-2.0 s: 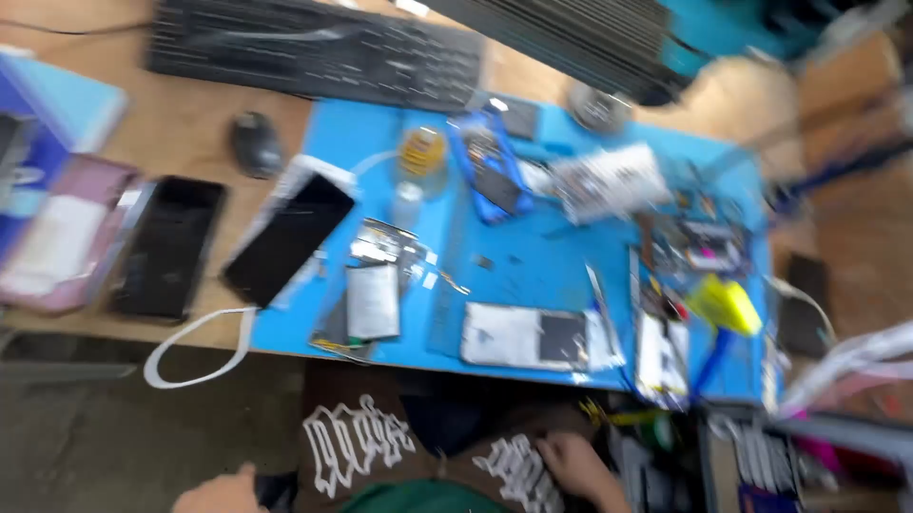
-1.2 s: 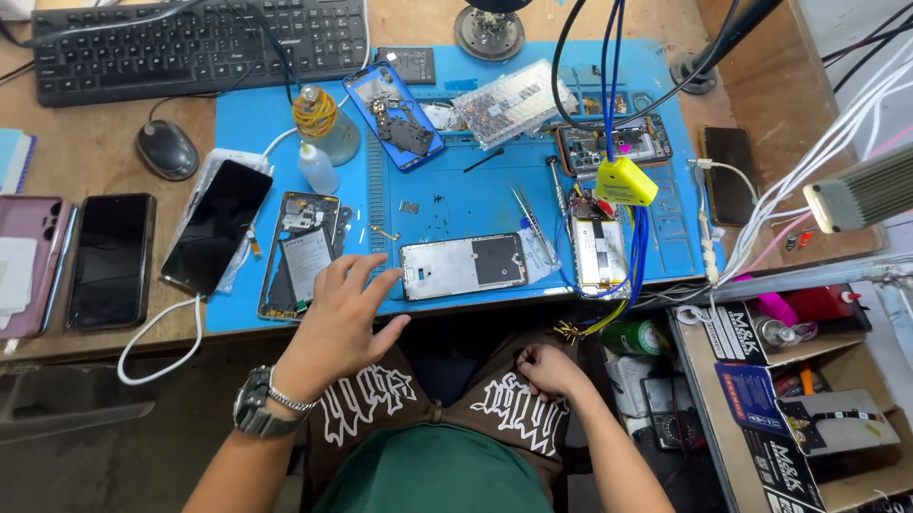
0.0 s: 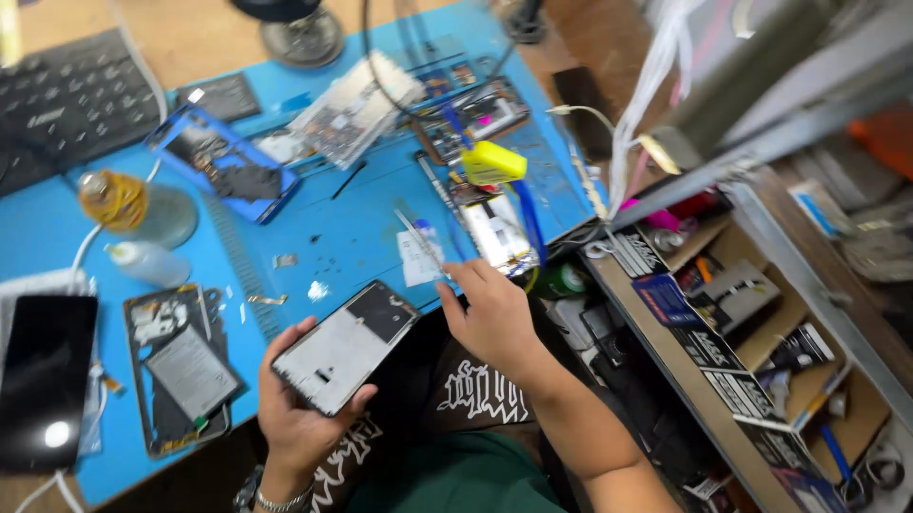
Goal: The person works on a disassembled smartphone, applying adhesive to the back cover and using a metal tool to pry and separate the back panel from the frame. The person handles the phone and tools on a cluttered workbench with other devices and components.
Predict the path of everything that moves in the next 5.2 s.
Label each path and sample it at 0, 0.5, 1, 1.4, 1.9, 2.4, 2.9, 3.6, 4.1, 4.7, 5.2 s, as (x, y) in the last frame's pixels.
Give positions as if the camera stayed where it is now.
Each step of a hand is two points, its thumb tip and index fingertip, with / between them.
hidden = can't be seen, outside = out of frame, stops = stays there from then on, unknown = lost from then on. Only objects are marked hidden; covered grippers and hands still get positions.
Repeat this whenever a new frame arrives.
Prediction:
silver and black phone frame: (345, 348) (341, 368) (357, 345) (362, 337) (353, 338) (351, 341) (356, 327) (347, 337) stops
gray toothbrush: (591, 181) (569, 160) (593, 179) (331, 255) (146, 183) (135, 187) (237, 233) (275, 271) (280, 291) (279, 289) (286, 293)
small translucent squeeze bottle: (150, 262) (150, 262) (150, 262) (150, 262) (150, 262) (150, 262) (150, 262) (165, 253) (131, 252) (130, 250) (124, 251)
left hand: (371, 393)/(298, 326) (355, 411)/(293, 356) (362, 396)/(298, 341) (367, 391)/(293, 342) (354, 394)/(287, 336) (355, 393)/(287, 333) (356, 381)/(288, 336) (187, 267)/(142, 246) (107, 272)/(104, 235) (83, 260)/(98, 230) (82, 256)/(95, 229)
right hand: (440, 285)/(443, 268) (580, 172)/(577, 173) (597, 208)/(594, 189) (344, 264)/(323, 249) (188, 190)/(157, 178) (165, 193)/(138, 178) (241, 244)/(232, 226) (274, 271)/(264, 261) (278, 288)/(264, 282) stops

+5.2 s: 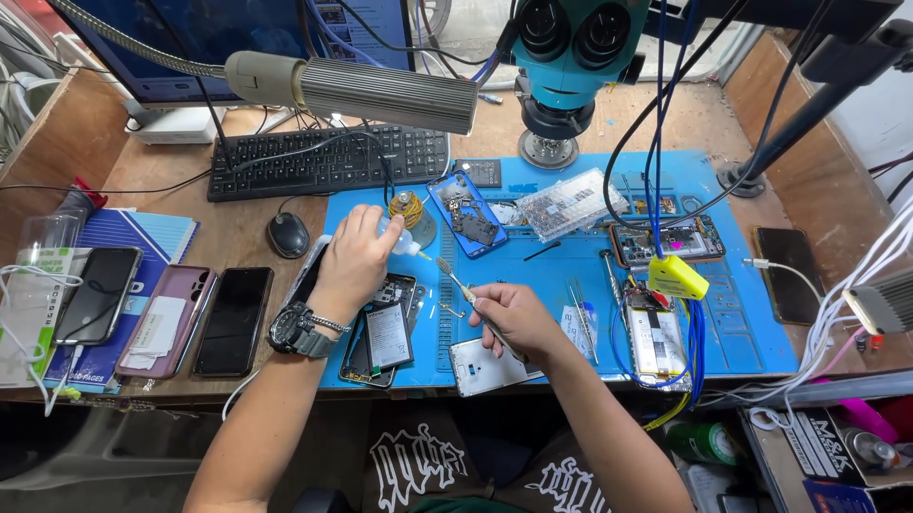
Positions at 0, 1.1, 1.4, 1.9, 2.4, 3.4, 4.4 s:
gray toothbrush: (476, 306) (527, 336) (599, 390) (521, 351) (502, 334) (538, 331) (607, 336)
small translucent squeeze bottle: (399, 239) (372, 244) stops
left hand: (382, 234)/(396, 221) (389, 261)/(372, 235) (377, 266)/(347, 231) (467, 403)/(454, 315) (467, 404)/(454, 312) (467, 402)/(460, 317) (464, 406)/(457, 349)
right hand: (477, 304)/(468, 295) (534, 336)/(521, 324) (607, 398)/(596, 377) (539, 355)/(517, 349) (516, 335)/(497, 335) (560, 342)/(535, 333) (621, 343)/(595, 337)

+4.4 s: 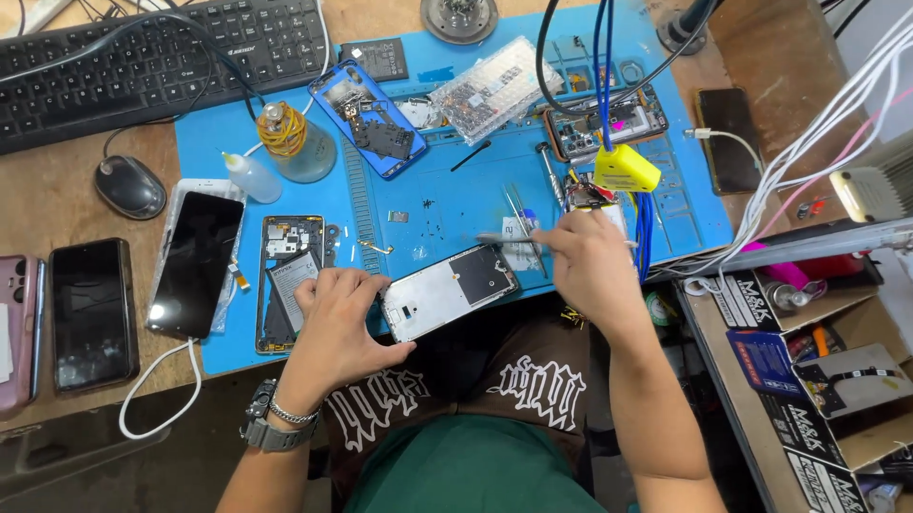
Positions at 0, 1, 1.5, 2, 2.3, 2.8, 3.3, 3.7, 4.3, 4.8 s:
silver and black phone frame: (449, 292) (448, 291) (444, 294) (450, 291) (449, 291) (451, 290) (449, 290) (450, 289) (396, 285) (462, 289)
gray toothbrush: (549, 241) (544, 279) (534, 306) (569, 311) (562, 305) (577, 295) (571, 297) (575, 292) (585, 293) (580, 307)
left hand: (405, 350)/(386, 288) (408, 349)/(385, 290) (412, 350)/(387, 290) (410, 351)/(385, 288) (409, 349)/(387, 288) (415, 348)/(386, 290) (415, 350)/(385, 289) (417, 349)/(386, 290) (402, 337)/(365, 250) (465, 335)/(466, 252)
right hand: (564, 246)/(537, 244) (554, 290)/(530, 282) (543, 314)/(526, 307) (563, 316)/(544, 305) (571, 318)/(555, 307) (579, 301)/(565, 293) (579, 308)/(564, 303) (584, 305)/(573, 300) (588, 307)/(584, 285) (585, 324)/(578, 300)

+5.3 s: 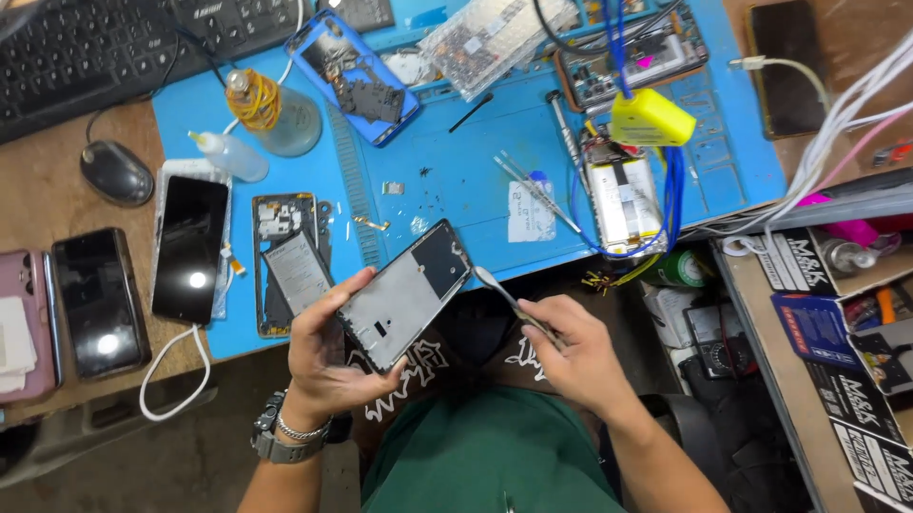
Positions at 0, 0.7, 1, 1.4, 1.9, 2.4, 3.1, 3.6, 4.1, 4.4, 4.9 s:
silver and black phone frame: (404, 295) (402, 300) (404, 298) (399, 301) (407, 321) (413, 385) (409, 346) (426, 358) (444, 371) (464, 358) (505, 419)
gray toothbrush: (525, 313) (506, 323) (496, 336) (478, 368) (470, 414) (761, 172) (801, 313) (793, 354) hidden hidden hidden
left hand: (406, 364)/(344, 295) (410, 373)/(342, 308) (412, 369)/(343, 306) (410, 373)/(339, 304) (419, 402)/(344, 323) (360, 392)/(372, 304) (371, 345)/(390, 288) unknown
right hand: (528, 329)/(519, 304) (514, 342)/(499, 323) (502, 356)/(487, 338) (491, 387)/(474, 371) (484, 428)/(462, 405) (760, 193)/(766, 151) (786, 312)/(802, 289) (797, 355)/(793, 345) (826, 326)/(876, 319) (605, 380)/(584, 336) (572, 367)/(550, 367)

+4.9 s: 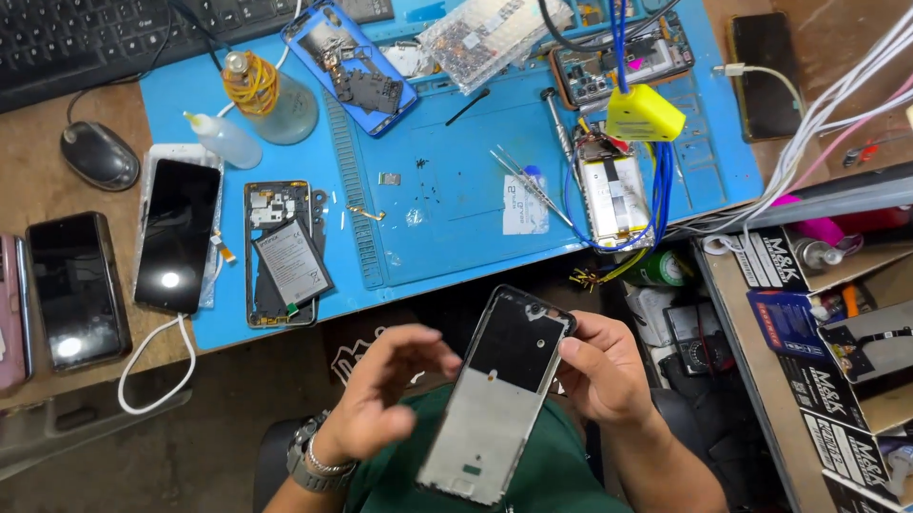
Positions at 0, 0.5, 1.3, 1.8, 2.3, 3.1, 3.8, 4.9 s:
silver and black phone frame: (498, 395) (470, 423) (472, 433) (453, 406) (422, 365) (424, 345) stops
metal tweezers: (534, 187) (534, 187) (534, 187) (534, 187) (520, 166) (473, 272) (467, 266) (449, 269)
left hand: (412, 413)/(439, 339) (471, 354)/(482, 344) (466, 356)/(473, 349) (450, 353)/(465, 339) (411, 308)/(419, 315) (413, 295)/(421, 299) stops
right hand: (562, 344)/(541, 344) (517, 373)/(515, 395) (520, 365)/(511, 384) (498, 349)/(486, 357) (530, 184)/(532, 176) (489, 278)/(475, 275) (489, 271)/(468, 271) (469, 274)/(448, 271)

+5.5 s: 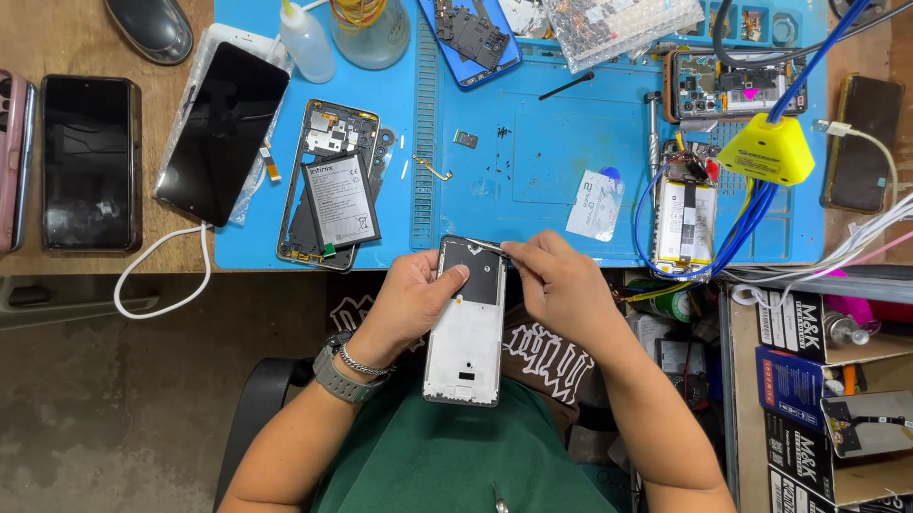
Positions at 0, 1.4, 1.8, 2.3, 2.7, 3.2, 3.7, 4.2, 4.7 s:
silver and black phone frame: (465, 321) (464, 321) (463, 321) (463, 322) (477, 301) (516, 285) (534, 280) (517, 292) (526, 297)
metal tweezers: (502, 249) (503, 250) (499, 248) (504, 247) (564, 266) (609, 268) (617, 283) (601, 280) (608, 283)
left hand: (470, 267)/(475, 273) (471, 268)/(476, 273) (470, 267)/(475, 273) (470, 267)/(474, 272) (453, 265)/(448, 255) (420, 254)/(418, 237) (144, 148)/(34, 103) (411, 315)/(404, 246) (123, 175)/(54, 149)
right hand: (523, 259)/(506, 256) (529, 263)/(507, 251) (523, 260)/(494, 248) (529, 261)/(506, 247) (570, 280)/(570, 264) (579, 279)/(571, 283) (594, 280)/(586, 279) (581, 282)/(570, 283) (584, 281)/(576, 286)

